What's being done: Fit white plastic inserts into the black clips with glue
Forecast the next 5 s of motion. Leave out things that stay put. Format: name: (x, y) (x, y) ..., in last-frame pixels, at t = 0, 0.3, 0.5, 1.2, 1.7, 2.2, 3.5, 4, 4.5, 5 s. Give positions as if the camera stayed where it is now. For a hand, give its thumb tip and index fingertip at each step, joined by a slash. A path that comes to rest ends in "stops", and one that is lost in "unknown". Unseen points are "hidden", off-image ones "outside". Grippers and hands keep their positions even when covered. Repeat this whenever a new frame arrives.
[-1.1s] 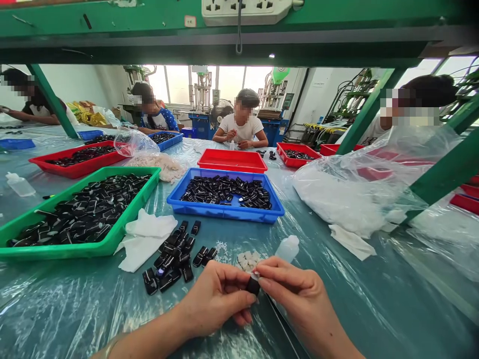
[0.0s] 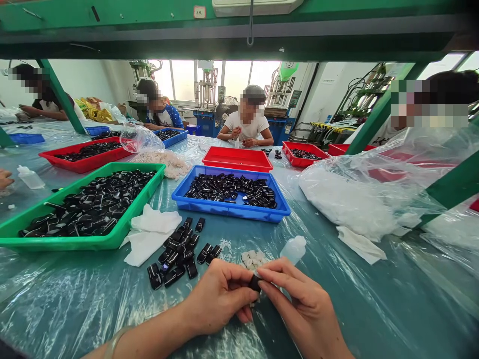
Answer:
black plastic clip: (255, 283) (255, 283) (255, 283) (256, 276) (258, 278) (247, 262) hidden hidden hidden hidden
black plastic clip: (213, 254) (213, 254) (213, 254) (213, 254) (213, 254) (213, 254) (210, 249) (244, 264) (254, 273) (252, 274)
left hand: (260, 294)/(263, 301) (258, 294)/(261, 303) (260, 292)/(261, 300) (265, 292)/(268, 291) (264, 321)/(266, 312) (256, 270)/(251, 288) (216, 257)/(218, 251) (250, 267)/(242, 242) (253, 257)/(250, 251) (259, 270)/(257, 272)
right hand: (263, 280)/(249, 272) (263, 279)/(251, 275) (265, 281)/(252, 275) (251, 293)/(253, 261) (256, 291)/(258, 259) (251, 294)/(254, 254) (254, 289)/(246, 261) (254, 292)/(252, 250) (258, 287)/(251, 254) (257, 288)/(249, 253)

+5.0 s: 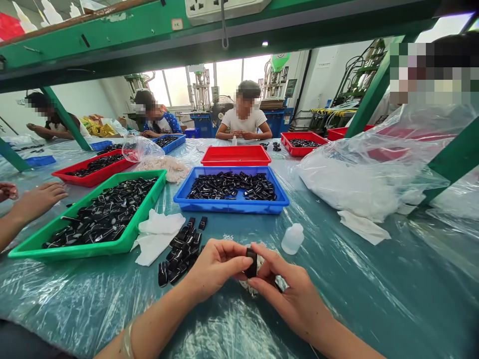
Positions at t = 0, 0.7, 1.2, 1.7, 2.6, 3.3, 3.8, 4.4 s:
black plastic clip: (251, 262) (247, 257) (258, 286) (258, 290) (255, 289) (256, 280) (257, 273) (262, 281)
metal tweezers: hidden (277, 265) (324, 254) (326, 271) (319, 315) (318, 258) (308, 238) (296, 242)
left hand: (255, 257)/(255, 260) (255, 266)/(249, 260) (264, 296)/(260, 286) (259, 300)/(262, 287) (257, 294)/(263, 292) (260, 289)/(262, 281) (266, 293)/(260, 274) (268, 303)/(264, 280)
right hand: (256, 275)/(247, 244) (289, 278)/(293, 293) (296, 264)/(288, 253) (288, 280)/(285, 269) (284, 294)/(287, 321) (288, 265)/(280, 257) (293, 239)/(287, 238) (279, 243)/(280, 247)

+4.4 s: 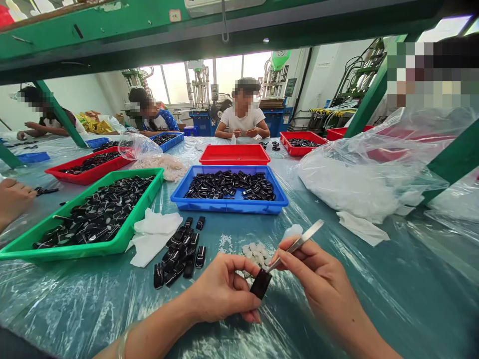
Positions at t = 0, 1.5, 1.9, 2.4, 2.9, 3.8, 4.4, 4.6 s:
black plastic clip: (260, 283) (261, 283) (257, 278) (258, 281) (259, 278) (259, 279) (259, 280) (257, 272)
metal tweezers: (296, 245) (324, 236) (286, 272) hidden hidden hidden (291, 282) (291, 282)
left hand: (266, 307)/(262, 283) (263, 305)/(261, 281) (264, 299)/(259, 279) (265, 297)/(262, 280) (267, 296)/(263, 281) (271, 294)/(264, 284) (271, 292)/(265, 284) (266, 286)/(261, 279)
right hand: (278, 246)/(279, 249) (302, 238)/(299, 237) (293, 280)/(297, 299) (276, 280)/(259, 264) (273, 269)/(262, 265) (267, 278)/(259, 284) (275, 266)/(275, 264) (292, 234)/(317, 212)

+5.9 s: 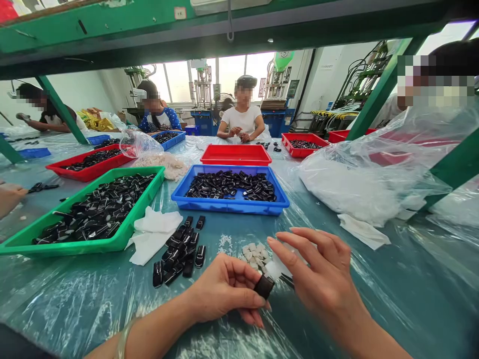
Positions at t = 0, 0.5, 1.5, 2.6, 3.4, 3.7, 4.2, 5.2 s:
black plastic clip: (263, 287) (263, 288) (264, 289) (265, 291) (264, 289) (264, 289) (264, 289) (244, 252)
small translucent glue bottle: (280, 265) (280, 268) (282, 271) (282, 272) (283, 269) (281, 268) (282, 269) (298, 234)
left hand: (271, 305)/(269, 297) (271, 304)/(269, 296) (271, 306)/(269, 298) (271, 310)/(271, 304) (268, 306)/(270, 301) (269, 307)/(269, 299) (270, 307)/(270, 300) (255, 260)/(251, 254)
right hand: (295, 250)/(271, 242) (292, 250)/(271, 248) (294, 259)/(271, 253) (292, 253)/(270, 252) (295, 250)/(272, 250) (296, 248)/(271, 247) (295, 249)/(271, 250) (288, 238)/(289, 228)

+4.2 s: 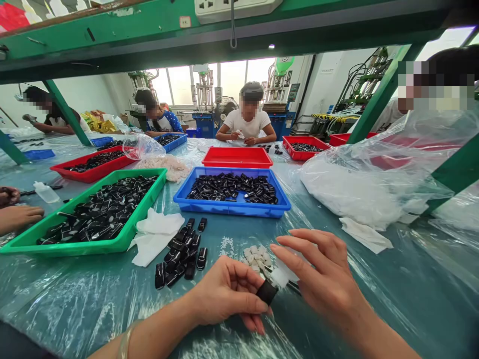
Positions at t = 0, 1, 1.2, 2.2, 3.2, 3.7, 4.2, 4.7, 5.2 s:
black plastic clip: (266, 292) (246, 254) (242, 249) (243, 251) (260, 278) (258, 275) (257, 275) (251, 258) (225, 232)
small translucent glue bottle: (284, 271) (300, 237) (299, 237) stops
white plastic insert: hidden hidden hidden hidden (266, 267) (261, 265) (259, 266) (254, 249) hidden
left hand: (272, 310)/(272, 303) (257, 262)/(253, 257) (253, 256)/(248, 251) (248, 252)/(248, 251) (269, 288)/(267, 282) (266, 286)/(266, 283) (265, 285)/(263, 285) (260, 267)/(257, 265) (230, 228)/(231, 232)
right hand: (298, 252)/(274, 252) (290, 241)/(290, 231) (288, 241)/(289, 233) (271, 270)/(266, 284) (269, 269)/(268, 271) (268, 274)/(254, 264) (265, 273)/(252, 267) (264, 271)/(252, 249) (244, 269)/(237, 276)

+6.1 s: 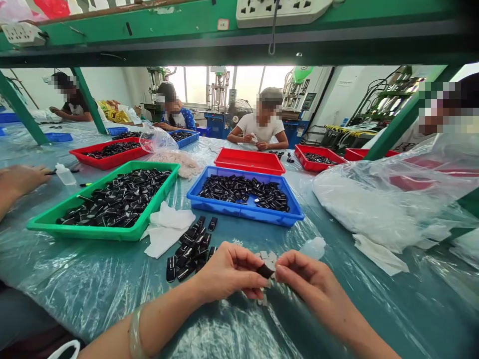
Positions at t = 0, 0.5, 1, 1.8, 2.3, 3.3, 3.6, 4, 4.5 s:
black plastic clip: (265, 271) (271, 292) (272, 297) (269, 290) (265, 261) (263, 256) (242, 232) (170, 193) hidden
white plastic insert: (270, 265) (279, 288) (280, 295) (275, 288) (268, 249) (265, 243) (243, 222) hidden hidden
left hand: (273, 282)/(271, 276) (277, 304)/(275, 296) (275, 312)/(276, 304) (272, 303)/(278, 303) (275, 277)/(274, 265) (272, 268)/(272, 256) (246, 234)/(245, 231) (166, 189)/(168, 188) (163, 188)/(163, 185)
right hand: (275, 262)/(277, 277) (281, 282)/(287, 297) (280, 289)/(278, 294) (276, 282)/(275, 285) (288, 265)/(272, 251) (281, 270)/(266, 249) (277, 270)/(264, 250) (273, 274)/(263, 254) (270, 278)/(260, 256)

